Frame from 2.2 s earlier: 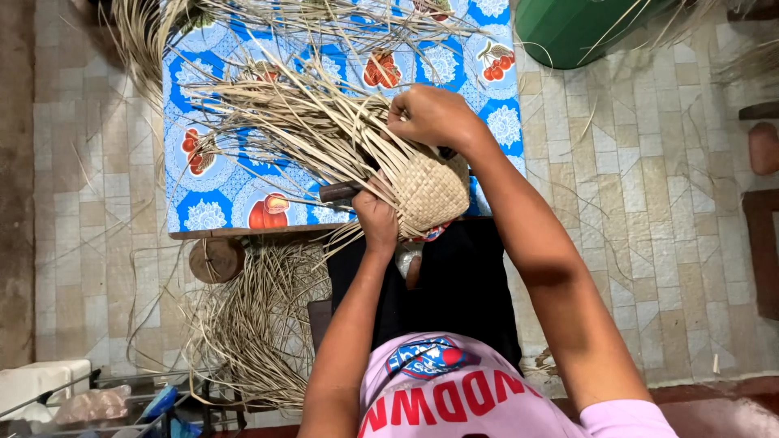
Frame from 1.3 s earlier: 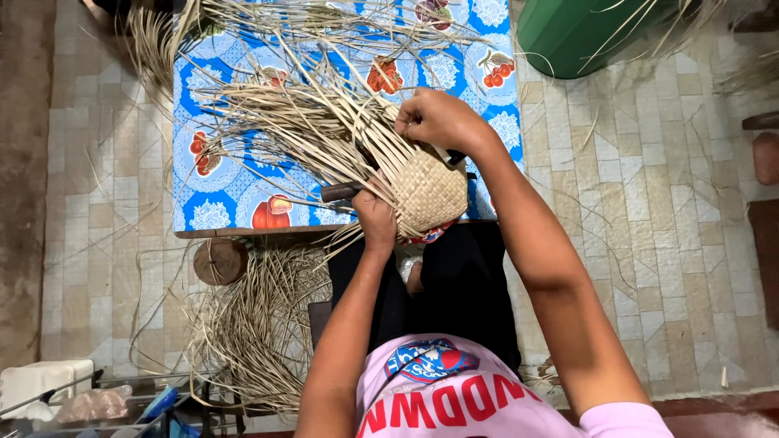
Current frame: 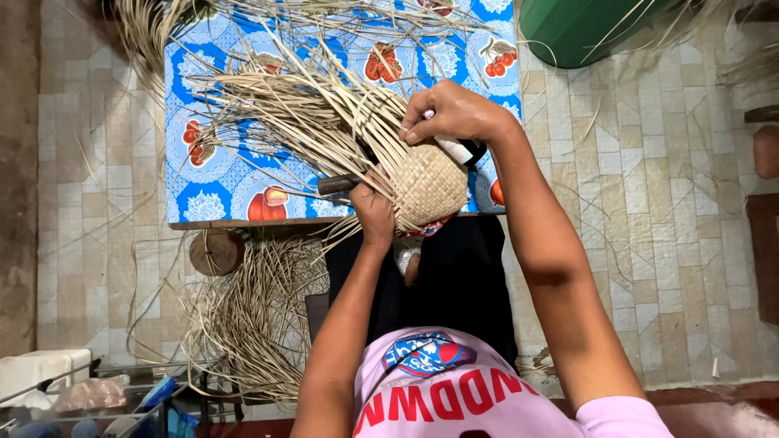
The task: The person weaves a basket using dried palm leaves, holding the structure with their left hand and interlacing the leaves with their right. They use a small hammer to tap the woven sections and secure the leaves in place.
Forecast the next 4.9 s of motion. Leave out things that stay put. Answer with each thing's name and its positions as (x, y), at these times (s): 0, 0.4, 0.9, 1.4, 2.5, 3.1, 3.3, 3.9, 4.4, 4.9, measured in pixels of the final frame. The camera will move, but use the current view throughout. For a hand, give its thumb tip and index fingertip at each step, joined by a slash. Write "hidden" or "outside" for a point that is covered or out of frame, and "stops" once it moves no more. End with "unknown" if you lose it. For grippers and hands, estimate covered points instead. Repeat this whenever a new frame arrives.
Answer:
small dark bottle with white label: (458, 146) (457, 146) (459, 109) (434, 128) (472, 157) (487, 163) (472, 188) (470, 156) (472, 155) (465, 128)
left hand: (383, 167)/(395, 180) (383, 171)/(385, 201) (381, 169)/(386, 196) (377, 165)/(390, 181) (380, 167)/(391, 163) (372, 172)/(388, 175) (376, 168)/(393, 172) (375, 170)/(394, 175) (380, 169)/(395, 174) (380, 169)/(392, 188)
right hand: (406, 139)/(402, 136) (398, 129)/(399, 130) (437, 47)/(447, 54) (445, 82)/(436, 86) (501, 119)/(488, 126) (526, 126)/(509, 131) (500, 166)/(484, 166) (496, 120)/(489, 114) (496, 120)/(489, 122) (484, 83)/(476, 83)

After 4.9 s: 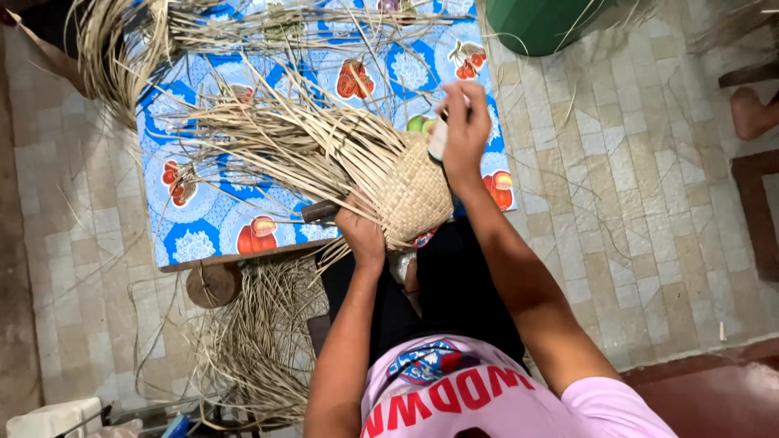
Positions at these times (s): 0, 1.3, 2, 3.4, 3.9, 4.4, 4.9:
partly woven palm-leaf basket: (411, 195) (409, 191) (406, 192) (392, 187) stops
small dark bottle with white label: (438, 137) (448, 185) (429, 204) (423, 189) (409, 200) (418, 192) (409, 195)
left hand: (360, 187)/(374, 205) (362, 184)/(375, 186) (362, 188)/(376, 191) (360, 176)/(376, 186) (364, 184)/(378, 186) (367, 178)/(382, 183) (365, 185)/(379, 191)
right hand: (451, 91)/(444, 92) (469, 147)/(462, 151) (443, 172)/(436, 170) (396, 194)/(403, 172) (383, 208)/(389, 187) (397, 199)/(399, 178) (388, 210)/(391, 184)

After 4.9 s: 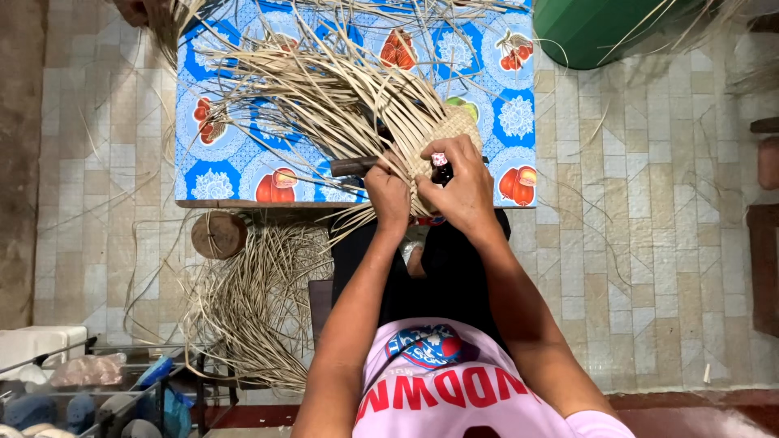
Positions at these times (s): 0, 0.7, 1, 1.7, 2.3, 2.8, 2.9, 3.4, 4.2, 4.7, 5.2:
partly woven palm-leaf basket: (421, 158) (422, 159) (435, 161) (441, 155) (449, 156) (451, 156) (450, 155) (443, 161) stops
small dark bottle with white label: (442, 170) (450, 175) (474, 174) hidden hidden hidden hidden hidden (457, 201) (445, 209) (456, 211)
left hand: (395, 158)/(407, 166) (399, 145)/(416, 159) (390, 156)/(407, 167) (394, 146)/(405, 151) (402, 139)/(417, 143) (399, 145)/(409, 140) (400, 141)/(411, 137) (390, 142)/(405, 139) (396, 155)/(410, 159) (396, 154)/(409, 161) (397, 153)/(408, 152)
right hand: (417, 183)/(426, 156) (425, 186)/(432, 160) (457, 154)/(468, 142) (479, 181)/(491, 157) (615, 301)/(618, 276) (724, 365)/(734, 338) (761, 354)/outside outside (458, 197)/(460, 183) (449, 207)/(447, 192) (463, 205)/(460, 191)

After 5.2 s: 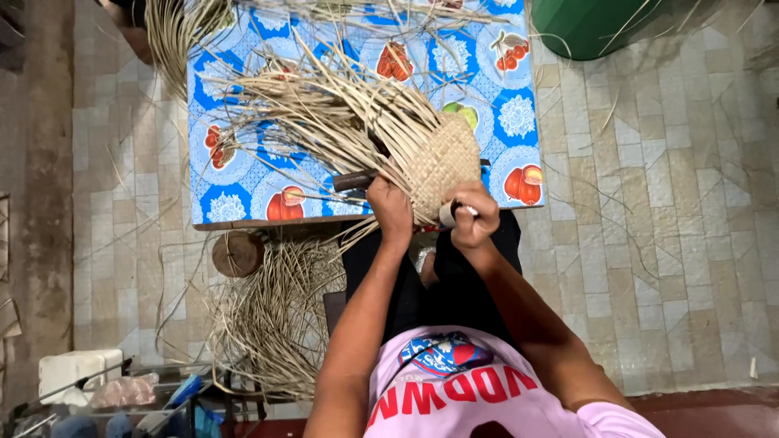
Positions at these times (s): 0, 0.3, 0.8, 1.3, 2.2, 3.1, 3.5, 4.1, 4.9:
partly woven palm-leaf basket: (441, 167) (452, 172) (440, 179) (438, 173) (436, 178) stops
small dark bottle with white label: (452, 214) (413, 146) (436, 140) (434, 171) (478, 177) (448, 95) (492, 142) (470, 122) (485, 155)
left hand: (394, 163)/(405, 161) (391, 172)/(404, 176) (396, 174)/(411, 182) (390, 179)/(403, 195) (396, 176)/(405, 196) (395, 180)/(391, 206) (394, 177)/(391, 204) (387, 181)/(400, 184) (393, 182)/(394, 206)
right hand: (458, 208)/(454, 195) (423, 108)/(419, 98) (421, 122)/(420, 114) (421, 154)/(420, 149) (486, 146)/(486, 139) (441, 53)/(437, 60) (521, 103)/(511, 106) (482, 74)/(476, 74) (505, 120)/(500, 117)

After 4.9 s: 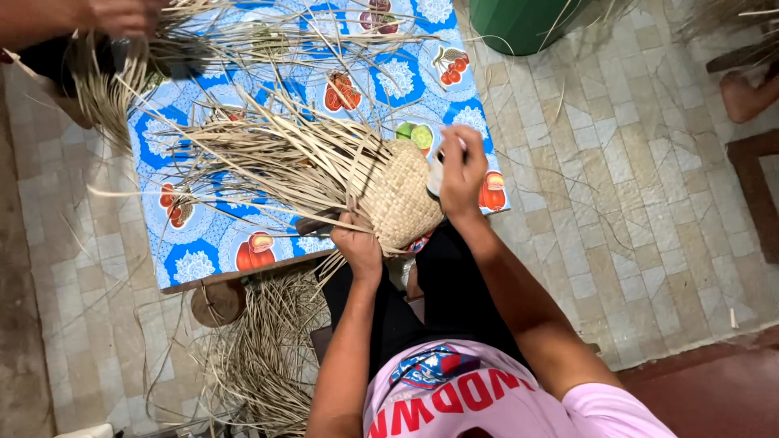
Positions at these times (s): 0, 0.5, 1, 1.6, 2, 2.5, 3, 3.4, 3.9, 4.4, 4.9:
small dark bottle with white label: (437, 172) (434, 165) (414, 146) (420, 163) (383, 140) (457, 202) (416, 118) (414, 120) (433, 145) (426, 157) (432, 162)
left hand: (355, 208)/(360, 232) (353, 205)/(370, 217) (358, 207)/(371, 207) (357, 206)/(373, 220) (360, 208)/(374, 214) (355, 209)/(371, 215) (364, 200)/(362, 231) (364, 202)/(362, 234) (362, 210)/(374, 220) (364, 206)/(372, 228) (361, 205)/(368, 231)
right hand: (449, 136)/(444, 133) (446, 119)/(443, 120) (418, 98)/(412, 101) (434, 118)/(426, 116) (375, 99)/(370, 95) (483, 176)/(475, 171) (418, 71)/(411, 80) (408, 72)/(404, 82) (443, 94)/(438, 95) (424, 113)/(421, 115) (439, 119)/(432, 121)

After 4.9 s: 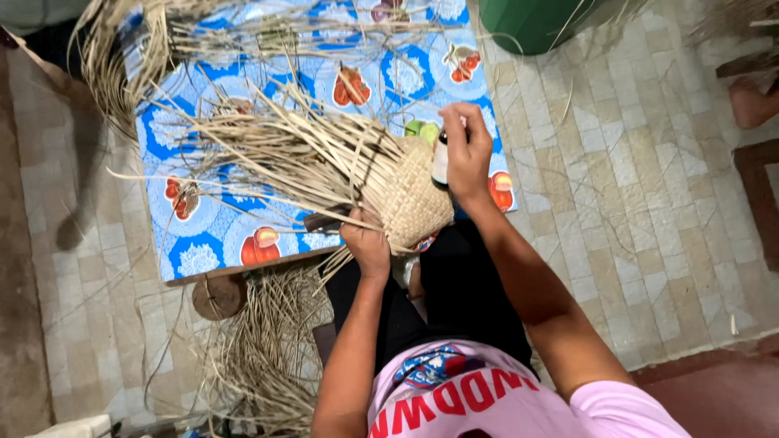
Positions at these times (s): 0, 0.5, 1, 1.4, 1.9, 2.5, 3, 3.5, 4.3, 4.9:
small dark bottle with white label: (441, 158) (432, 148) (421, 143) (405, 123) (433, 139) (437, 142) (446, 184) (447, 198) (430, 173) (462, 223)
left hand: (367, 200)/(372, 226) (363, 204)/(378, 212) (362, 203)/(376, 212) (365, 200)/(378, 212) (366, 205)/(363, 237) (368, 205)/(373, 233) (365, 206)/(372, 234) (364, 211)/(376, 212) (371, 211)/(374, 239) (360, 210)/(373, 210)
right hand: (450, 115)/(442, 117) (447, 99)/(440, 99) (423, 97)/(419, 94) (392, 73)/(389, 85) (434, 91)/(427, 96) (440, 93)/(439, 102) (456, 145)/(453, 143) (462, 158)/(456, 155) (433, 130)/(429, 126) (480, 201)/(472, 198)

